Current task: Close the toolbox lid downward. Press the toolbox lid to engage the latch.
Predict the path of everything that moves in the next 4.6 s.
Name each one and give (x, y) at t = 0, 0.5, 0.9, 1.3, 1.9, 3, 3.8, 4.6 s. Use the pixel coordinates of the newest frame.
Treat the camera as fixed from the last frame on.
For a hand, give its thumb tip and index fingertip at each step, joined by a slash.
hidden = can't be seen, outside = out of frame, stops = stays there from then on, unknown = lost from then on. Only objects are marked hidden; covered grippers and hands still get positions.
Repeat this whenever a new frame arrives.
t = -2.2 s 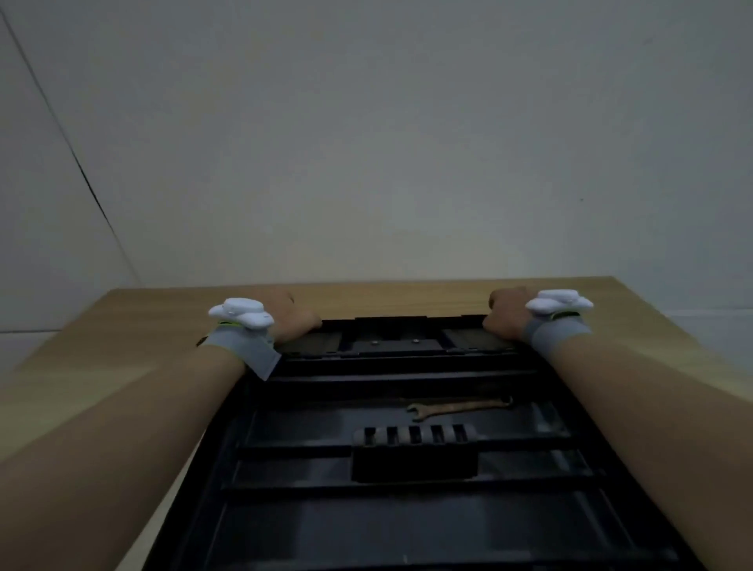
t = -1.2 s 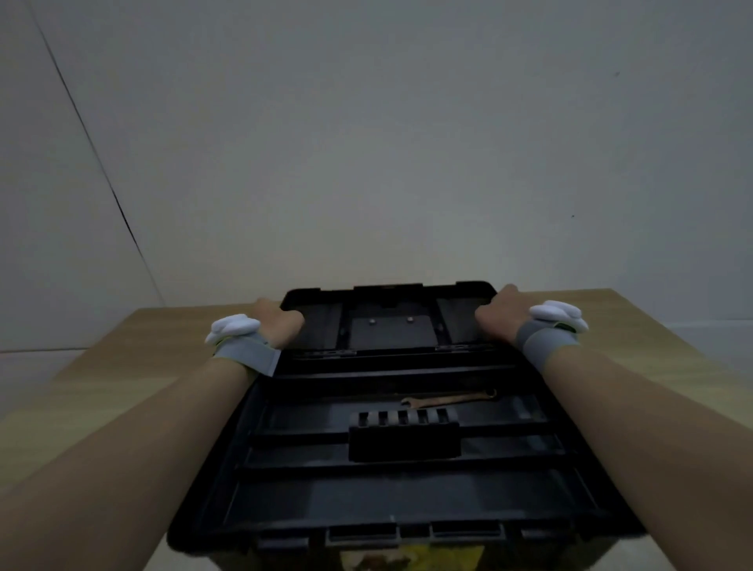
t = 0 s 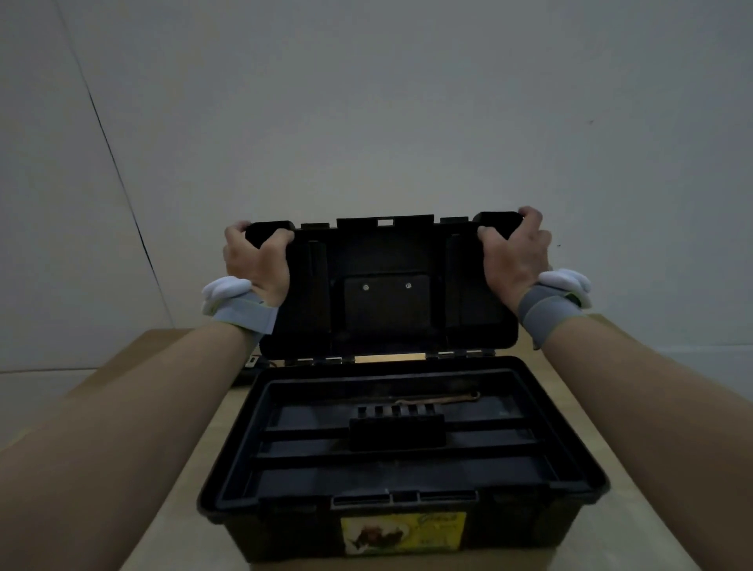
black and yellow toolbox: (395, 389) (398, 389) (398, 399) (398, 414) (401, 451) (405, 471) stops
left hand: (286, 228)/(256, 224) (309, 220)/(280, 222) (324, 238)/(273, 240) (313, 268)/(258, 272) (306, 342)/(253, 328) (309, 417)/(250, 391) (310, 439)/(250, 408) (314, 464)/(253, 434)
right hand: (485, 226)/(521, 211) (475, 219)/(501, 217) (478, 231)/(510, 226) (484, 263)/(519, 252) (509, 337)/(549, 308) (513, 413)/(559, 375) (511, 434)/(559, 394) (508, 458)/(557, 418)

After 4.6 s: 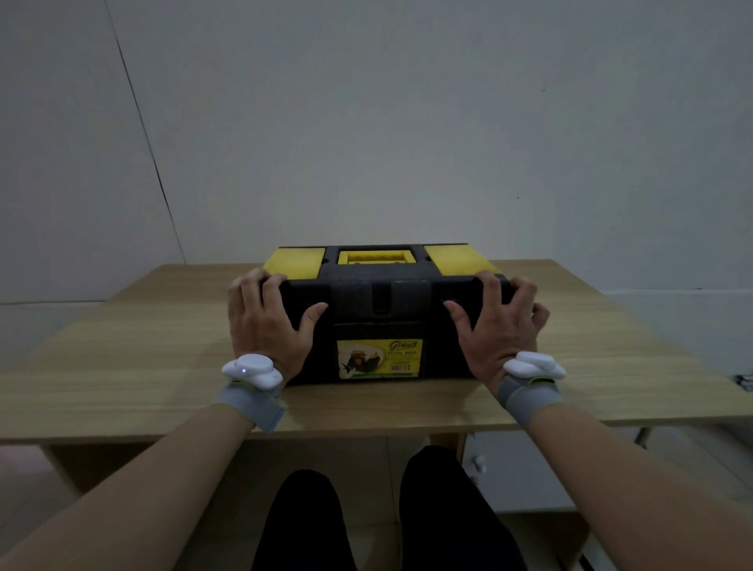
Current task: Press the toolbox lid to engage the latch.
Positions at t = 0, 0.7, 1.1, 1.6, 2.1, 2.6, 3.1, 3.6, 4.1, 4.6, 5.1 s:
black and yellow toolbox: (380, 311) (381, 312) (381, 313) (380, 311) (378, 307) (378, 306) (376, 303) (375, 296) (375, 289) (374, 284) (372, 279)
left hand: (319, 298)/(277, 281) (319, 304)/(278, 286) (319, 305)/(278, 286) (329, 296)/(294, 286) (350, 293)/(319, 280) (349, 289)/(318, 278) (347, 286)/(318, 275) (348, 279)/(319, 270) (348, 276)/(319, 265) (346, 270)/(320, 260) (345, 265)/(320, 255)
right hand: (450, 301)/(484, 277) (450, 306)/(484, 283) (450, 307)/(484, 284) (454, 294)/(478, 281) (420, 286)/(443, 275) (418, 285)/(444, 274) (416, 282)/(440, 272) (414, 276)/(437, 266) (412, 271)/(435, 261) (409, 265)/(432, 256) (406, 262)/(427, 252)

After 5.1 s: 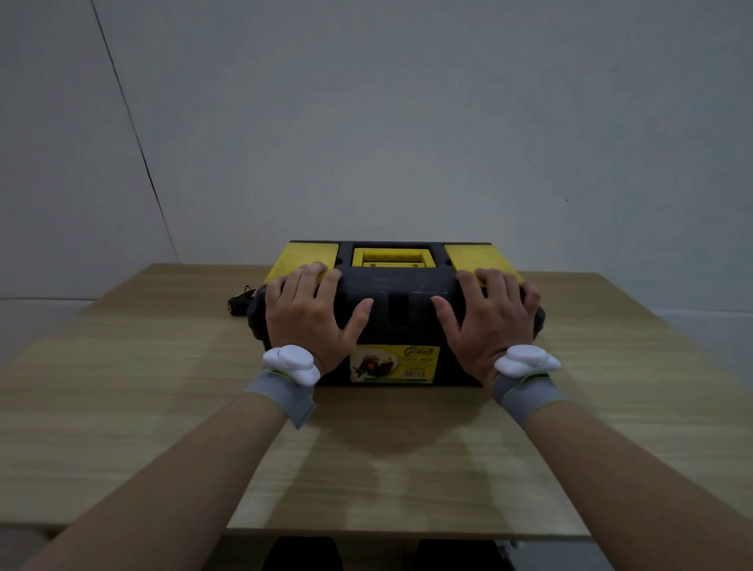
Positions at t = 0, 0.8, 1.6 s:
left hand: (362, 294)/(331, 277) (362, 291)/(331, 276) (352, 260)/(333, 270)
right hand: (439, 292)/(466, 277) (436, 290)/(461, 277) (432, 251)/(453, 275)

